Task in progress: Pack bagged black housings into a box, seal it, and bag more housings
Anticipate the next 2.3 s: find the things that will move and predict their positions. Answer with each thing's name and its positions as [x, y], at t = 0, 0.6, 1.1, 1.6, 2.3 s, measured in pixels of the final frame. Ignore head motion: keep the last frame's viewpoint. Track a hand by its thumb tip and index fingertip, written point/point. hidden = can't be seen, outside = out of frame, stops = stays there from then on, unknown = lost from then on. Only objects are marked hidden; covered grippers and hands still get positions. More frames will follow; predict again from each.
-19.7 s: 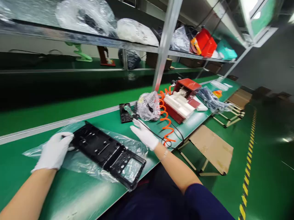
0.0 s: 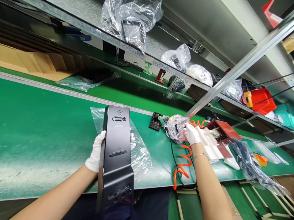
left hand: [109, 131]/[128, 129] [109, 131]/[129, 132] [113, 132]/[131, 134] [113, 131]/[127, 130] [114, 134]/[130, 136]
right hand: [186, 124]/[185, 125] [189, 115]/[181, 118] [132, 119]/[133, 119] [122, 123]/[121, 121] [118, 118]/[122, 116]

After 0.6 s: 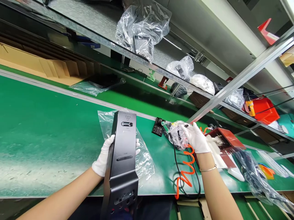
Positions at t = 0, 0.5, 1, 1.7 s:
long black plastic housing: [123, 166] [126, 172] stops
left hand: [115, 135]/[134, 136] [120, 136]/[136, 138] [119, 135]/[132, 135] [120, 138]/[135, 140]
right hand: [192, 122]/[185, 124] [138, 124]/[139, 124] [128, 128]/[127, 125] [125, 123]/[128, 120]

